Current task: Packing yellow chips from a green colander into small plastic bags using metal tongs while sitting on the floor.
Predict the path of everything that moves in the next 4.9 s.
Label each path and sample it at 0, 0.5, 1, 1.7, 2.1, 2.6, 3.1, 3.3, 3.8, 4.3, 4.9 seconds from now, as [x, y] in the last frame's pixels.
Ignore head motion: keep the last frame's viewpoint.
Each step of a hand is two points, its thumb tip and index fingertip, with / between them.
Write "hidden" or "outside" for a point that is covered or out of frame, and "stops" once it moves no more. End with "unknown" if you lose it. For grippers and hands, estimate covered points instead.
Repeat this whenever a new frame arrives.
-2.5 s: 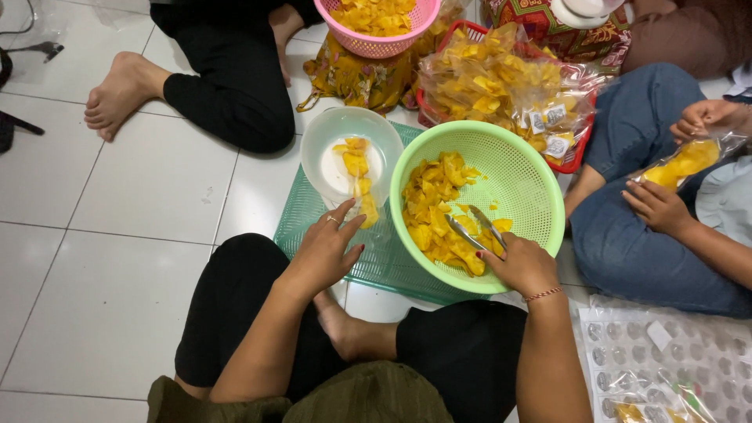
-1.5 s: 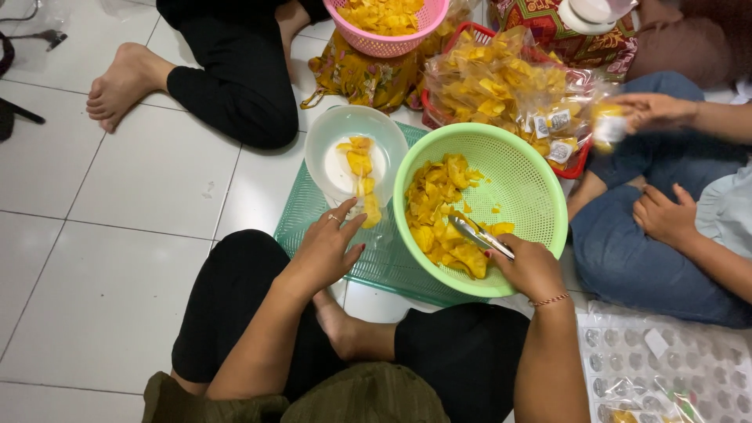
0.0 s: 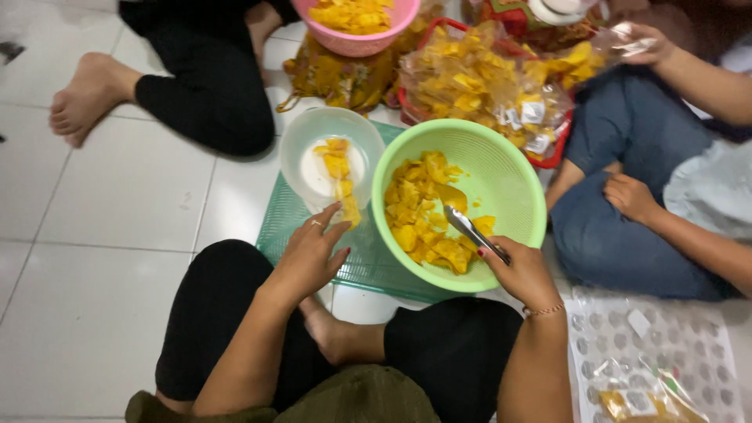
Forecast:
metal tongs: [476, 234] [499, 229] [479, 224] [389, 253] [380, 249] [382, 241] [387, 255] [388, 257] [397, 257] [468, 276] [489, 279]
clear plastic bag filled with chips: [341, 183] [348, 185] [349, 186] [347, 188] [347, 188] [349, 184] [350, 184] [350, 184] [350, 184] [361, 140] [352, 169]
yellow chip: hidden hidden [453, 206] [361, 225] [364, 227] [359, 211] [365, 225] [364, 224] [362, 213] hidden hidden
left hand: [345, 252]/[349, 225] [347, 249]/[349, 217] [341, 248]/[344, 222] [350, 247]/[350, 224] [347, 245]/[346, 218] [352, 246]/[350, 218] [349, 241]/[347, 214] [351, 240]/[348, 216] [358, 257]/[352, 218] [348, 116]/[342, 129] [343, 195]/[346, 187]
right hand: [483, 251]/[484, 244] [502, 248]/[504, 242] [487, 240]/[484, 230] [398, 279]/[400, 258] [383, 278]/[399, 246] [386, 265]/[396, 238] [392, 279]/[404, 249] [396, 280]/[407, 250] [404, 285]/[417, 248] [463, 306]/[482, 265] [480, 309]/[503, 271]

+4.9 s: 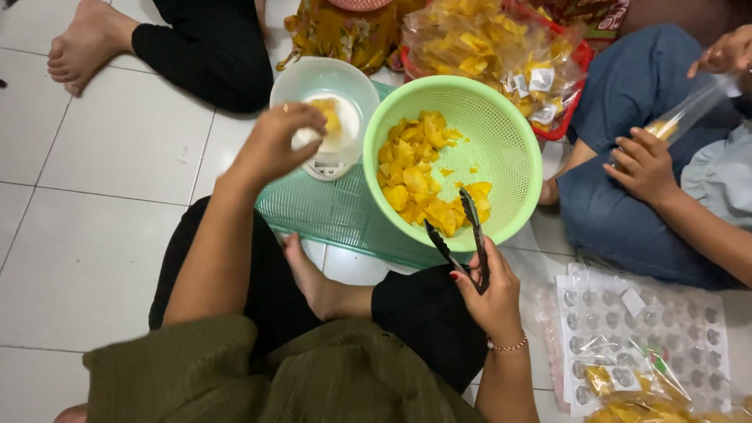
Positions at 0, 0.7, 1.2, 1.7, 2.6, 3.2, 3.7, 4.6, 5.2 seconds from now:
metal tongs: [464, 243] [479, 245] [504, 231] [721, 163] [571, 123] [536, 192] [509, 246] [581, 251] [611, 256]
clear plastic bag filled with chips: [327, 118] [317, 83] [469, 223] [636, 164] hidden hidden hidden hidden hidden
left hand: [317, 145]/[319, 137] [310, 79]/[302, 86] [468, 212]/[465, 219] [451, 224]/[457, 206] [437, 226]/[440, 217] [441, 253]/[445, 246] [442, 267]/[446, 261] [442, 270]/[444, 270] [428, 282]/[433, 282]
right hand: [452, 273]/[480, 236] [466, 272]/[488, 237] [448, 283]/[515, 227] [641, 183]/[708, 165] [559, 140]/[574, 125] [486, 258]/[504, 252] [498, 258]/[513, 252] [564, 269]/[576, 268] [576, 276]/[589, 275]

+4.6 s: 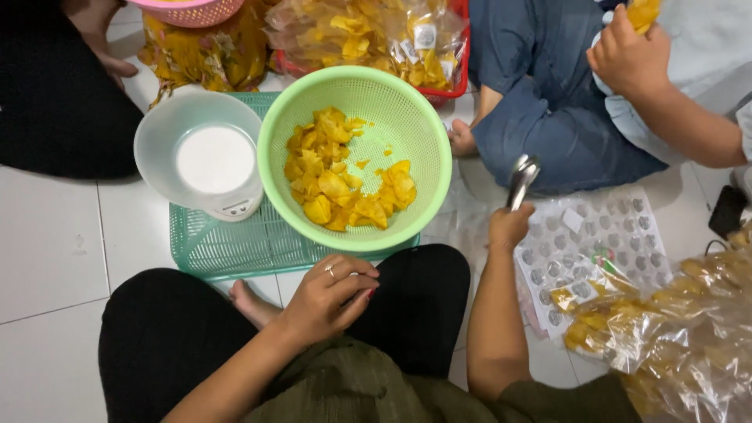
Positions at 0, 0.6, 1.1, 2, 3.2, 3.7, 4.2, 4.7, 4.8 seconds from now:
metal tongs: [519, 188] [539, 195] [406, 222] [364, 252] [517, 227] [424, 242] [444, 243] [427, 260] [424, 257]
small clear plastic bag: hidden [518, 233] [397, 246] [319, 239] [292, 141] [277, 157] [317, 197] [297, 206] [296, 206]
left hand: [373, 287]/[376, 285] [366, 302]/[371, 299] [373, 290]/[356, 229] [255, 210]/[226, 191] [313, 197]/[313, 180] [292, 215]/[227, 168] [292, 241]/[354, 229] [332, 244]/[332, 251] [339, 247]/[335, 256]
right hand: [510, 211]/[520, 206] [514, 227]/[526, 219] [388, 253]/[394, 232] [364, 272]/[361, 256] [470, 220]/[485, 209] [377, 255]/[394, 226] [392, 242]/[407, 219] [363, 279]/[386, 243] [356, 282]/[381, 243]

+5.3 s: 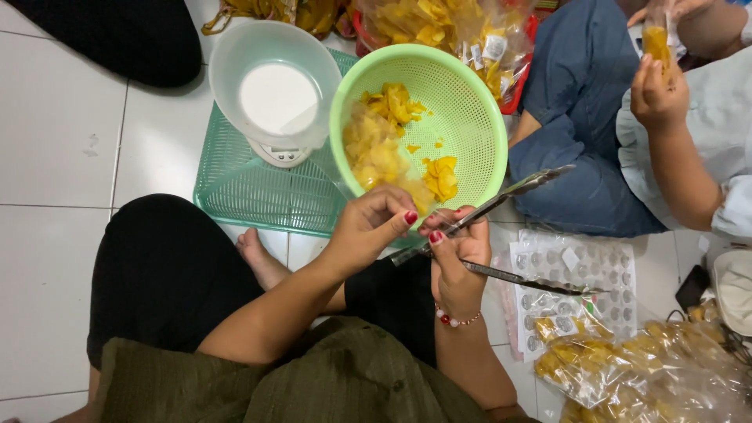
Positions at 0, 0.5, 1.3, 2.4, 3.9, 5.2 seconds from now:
metal tongs: [493, 239] [495, 237] [521, 247] [462, 244] [452, 243] [441, 240]
small clear plastic bag: [383, 165] [382, 167] [393, 179] [374, 184] [347, 168] [335, 163]
left hand: [415, 218]/[406, 227] [410, 213]/[417, 221] [395, 207]/[390, 154] [386, 217]/[365, 137] [372, 206]/[378, 167] [360, 201]/[368, 169]
right hand: [431, 232]/[456, 215] [435, 228]/[461, 214] [457, 232]/[476, 221] [421, 257]/[415, 234] [438, 262]/[419, 253] [416, 266]/[403, 260]

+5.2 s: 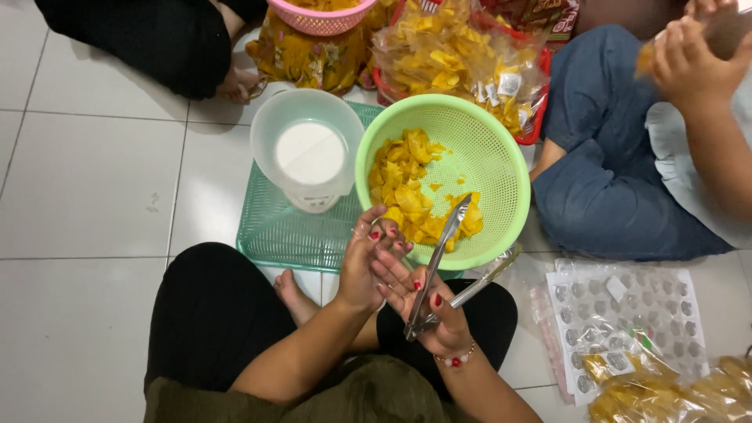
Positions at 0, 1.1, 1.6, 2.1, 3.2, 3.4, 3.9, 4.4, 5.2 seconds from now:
metal tongs: [454, 273] [463, 170] [435, 180] [465, 166] [466, 197] [449, 253] [397, 234] [490, 234] [490, 234]
small clear plastic bag: [353, 206] [293, 219] [312, 225] [314, 225] [306, 203] [314, 209] [327, 203] [307, 205] [316, 205]
yellow chip: hidden hidden hidden [429, 170] [412, 179] [389, 257] [346, 221] [328, 214] [335, 216]
left hand: [377, 239]/[384, 209] [269, 195]/[278, 172] [293, 197]/[303, 178] [297, 195]/[308, 177] [297, 194]/[315, 180] [298, 192]/[322, 182] [319, 197]/[343, 190] [295, 189]/[313, 181] [308, 192]/[324, 182]
right hand: [430, 298]/[419, 293] [467, 191]/[467, 193] [434, 190]/[453, 180] [465, 181]/[475, 172] [472, 214]/[473, 193] [467, 262]/[461, 236] [422, 244]/[421, 211] [477, 260]/[502, 220] [476, 263]/[504, 220]

